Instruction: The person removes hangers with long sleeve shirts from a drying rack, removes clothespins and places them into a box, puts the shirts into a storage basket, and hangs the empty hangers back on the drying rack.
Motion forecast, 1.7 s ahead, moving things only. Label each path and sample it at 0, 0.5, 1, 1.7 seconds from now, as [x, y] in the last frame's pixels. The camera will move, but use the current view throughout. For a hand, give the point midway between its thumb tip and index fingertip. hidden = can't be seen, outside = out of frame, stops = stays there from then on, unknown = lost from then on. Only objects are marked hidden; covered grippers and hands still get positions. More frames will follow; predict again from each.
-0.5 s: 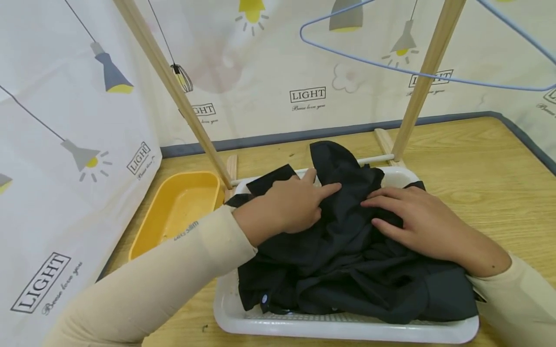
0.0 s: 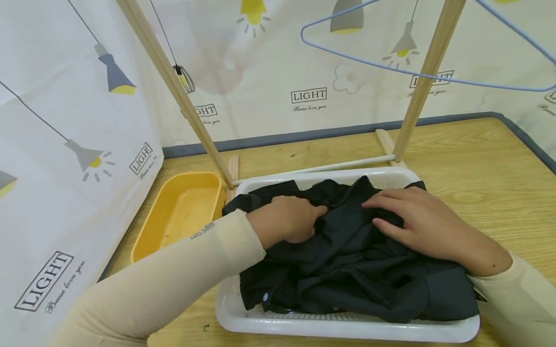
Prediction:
left hand: [321, 216] [310, 214] [273, 213] unknown

